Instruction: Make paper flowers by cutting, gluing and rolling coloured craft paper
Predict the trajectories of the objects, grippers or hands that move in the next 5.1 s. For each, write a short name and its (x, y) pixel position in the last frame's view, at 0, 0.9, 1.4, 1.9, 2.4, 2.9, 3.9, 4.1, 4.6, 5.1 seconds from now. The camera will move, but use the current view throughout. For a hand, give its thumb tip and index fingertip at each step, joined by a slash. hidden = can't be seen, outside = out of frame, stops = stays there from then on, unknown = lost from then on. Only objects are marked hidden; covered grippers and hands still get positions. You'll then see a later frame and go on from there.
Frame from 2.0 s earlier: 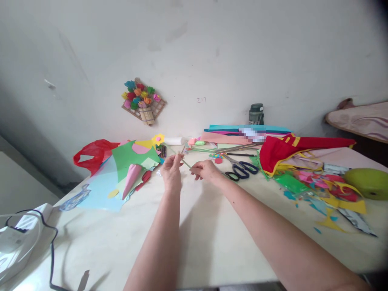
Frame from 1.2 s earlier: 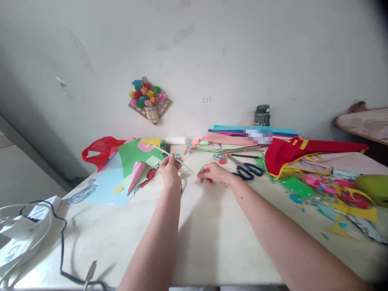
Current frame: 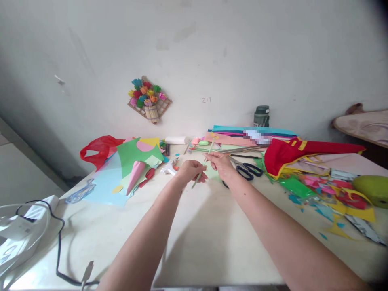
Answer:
yellow paper flower on a pale green stem: (205, 160) (207, 163) (208, 158) (209, 142) (194, 144) (181, 143) (162, 141) (158, 143) (152, 145) (141, 149)
pink paper cone with green jagged collar: (136, 175) (137, 168) (146, 157) (173, 159) (177, 156) (168, 158) (154, 161) (151, 163) (147, 163) (143, 164)
left hand: (211, 167)/(205, 171) (149, 169)/(136, 171) (152, 160)/(144, 153) (176, 165)/(174, 156) (185, 161)/(176, 157) unknown
right hand: (205, 154)/(207, 159) (206, 155)/(209, 161) (211, 151)/(213, 154) (203, 142)/(203, 148) (189, 149)/(189, 147) (197, 155)/(197, 158) (198, 161)/(200, 168) (200, 162)/(204, 172) (196, 167)/(200, 177) (193, 173)/(195, 180)

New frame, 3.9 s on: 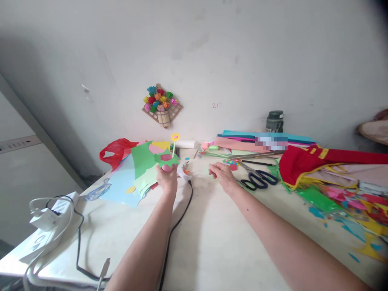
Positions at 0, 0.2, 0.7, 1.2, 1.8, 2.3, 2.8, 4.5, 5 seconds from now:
yellow paper flower on a pale green stem: (175, 145) (170, 147) (165, 149) (155, 152) (153, 149) (154, 150) (163, 142) (177, 144) (199, 152)
pink paper cone with green jagged collar: (167, 164) (164, 165) (161, 166) (156, 166) (158, 164) (157, 166) (161, 158) (168, 161) (175, 163)
left hand: (175, 165)/(166, 166) (172, 165)/(163, 168) (171, 165)/(160, 169) (166, 166)/(154, 167) (167, 168)/(156, 167) (166, 168)/(157, 168) (172, 159)/(166, 161) (176, 165)/(169, 163) unknown
right hand: (210, 165)/(211, 173) (211, 167)/(216, 177) (208, 171)/(211, 182) (204, 178)/(206, 185) (205, 178)/(205, 183) (202, 178)/(205, 186) (198, 178)/(206, 181) (195, 165)/(195, 168) (194, 156)/(194, 164)

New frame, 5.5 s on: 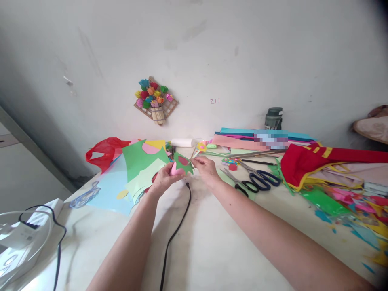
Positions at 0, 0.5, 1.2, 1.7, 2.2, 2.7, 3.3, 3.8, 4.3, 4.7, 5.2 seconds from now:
yellow paper flower on a pale green stem: (197, 154) (160, 149) (146, 159) (145, 165) stops
pink paper cone with green jagged collar: (179, 167) (148, 163) (134, 173) (131, 177) (132, 175) (129, 183) stops
left hand: (183, 175)/(178, 172) (155, 168)/(149, 164) (139, 177)/(129, 174) (140, 178)/(124, 180) (136, 172)/(120, 165) (175, 170)/(172, 171) (181, 169)/(181, 172) (164, 167)/(163, 164) (177, 166)/(176, 172) (184, 168)/(183, 172) (192, 171)/(194, 168)
right hand: (191, 159)/(190, 163) (195, 166)/(194, 165) (193, 175)/(191, 176) (195, 176)/(193, 175) (195, 173)/(199, 177) (201, 174)/(199, 176) (201, 179)/(198, 175) (196, 177)/(196, 177) (200, 174)/(198, 174) (221, 182)/(220, 179) (221, 179)/(216, 176)

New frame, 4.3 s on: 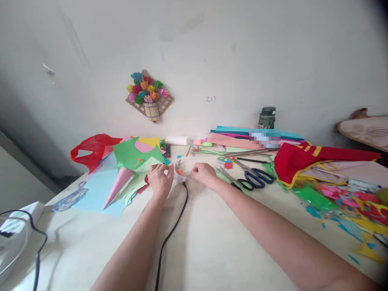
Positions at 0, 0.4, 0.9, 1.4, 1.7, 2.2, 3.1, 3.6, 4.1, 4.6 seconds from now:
thin green wire stem: hidden hidden hidden hidden hidden hidden hidden (215, 153) (216, 153) (197, 148)
left hand: (172, 165)/(171, 171) (179, 167)/(178, 171) (187, 170)/(189, 166) (197, 168)/(197, 166) (208, 175)/(209, 175) (210, 177)/(210, 180) (212, 175)/(212, 179) (212, 166)/(211, 167) (219, 156)/(218, 160) (183, 139)/(183, 142)
right hand: (195, 173)/(193, 173) (217, 181)/(216, 178) (216, 177)/(211, 175) unknown

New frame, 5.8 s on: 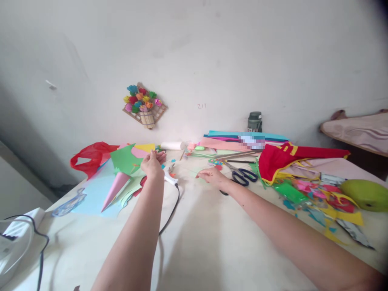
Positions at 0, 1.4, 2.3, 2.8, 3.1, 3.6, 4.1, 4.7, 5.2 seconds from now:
thin green wire stem: (179, 163) (174, 165) (139, 150) (169, 152) (185, 162) (188, 189) (195, 198) (193, 193) (193, 193)
white hot glue gun: (170, 176) hidden (163, 178) (154, 177) (158, 177) stops
left hand: (153, 150)/(157, 152) (156, 150)/(162, 151) (132, 135)/(141, 138) (172, 142)/(176, 144) (188, 154)/(191, 156) (193, 171)/(195, 174) (194, 175)/(192, 173) (207, 152)/(207, 159) (214, 145)/(215, 144)
right hand: (199, 175)/(197, 179) (191, 175)/(188, 180) (163, 186)/(170, 182) (171, 182)/(172, 183) (199, 165)/(199, 168) (209, 156)/(209, 156) (209, 150)/(212, 150) (216, 146)/(214, 143) (223, 149)/(220, 148)

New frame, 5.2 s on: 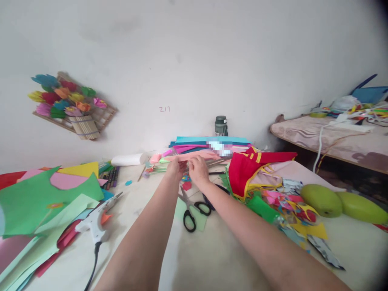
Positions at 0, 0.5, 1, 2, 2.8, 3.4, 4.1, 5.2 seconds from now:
salmon pink folded crepe paper: (195, 156) (191, 153) (192, 152) (178, 148) (164, 146) (176, 145) (157, 137) hidden
left hand: (181, 158)/(182, 158) (179, 154)/(182, 154) (178, 152)/(181, 152) (154, 146)/(157, 144) (137, 144)/(142, 142) (152, 139)/(152, 137) (126, 131)/(130, 129) unknown
right hand: (191, 163)/(188, 161) (210, 159)/(214, 150) (213, 158)/(212, 151) (210, 158)/(212, 152) (211, 156)/(212, 154) (211, 156)/(214, 153) (207, 154)/(214, 154) (211, 156)/(214, 153)

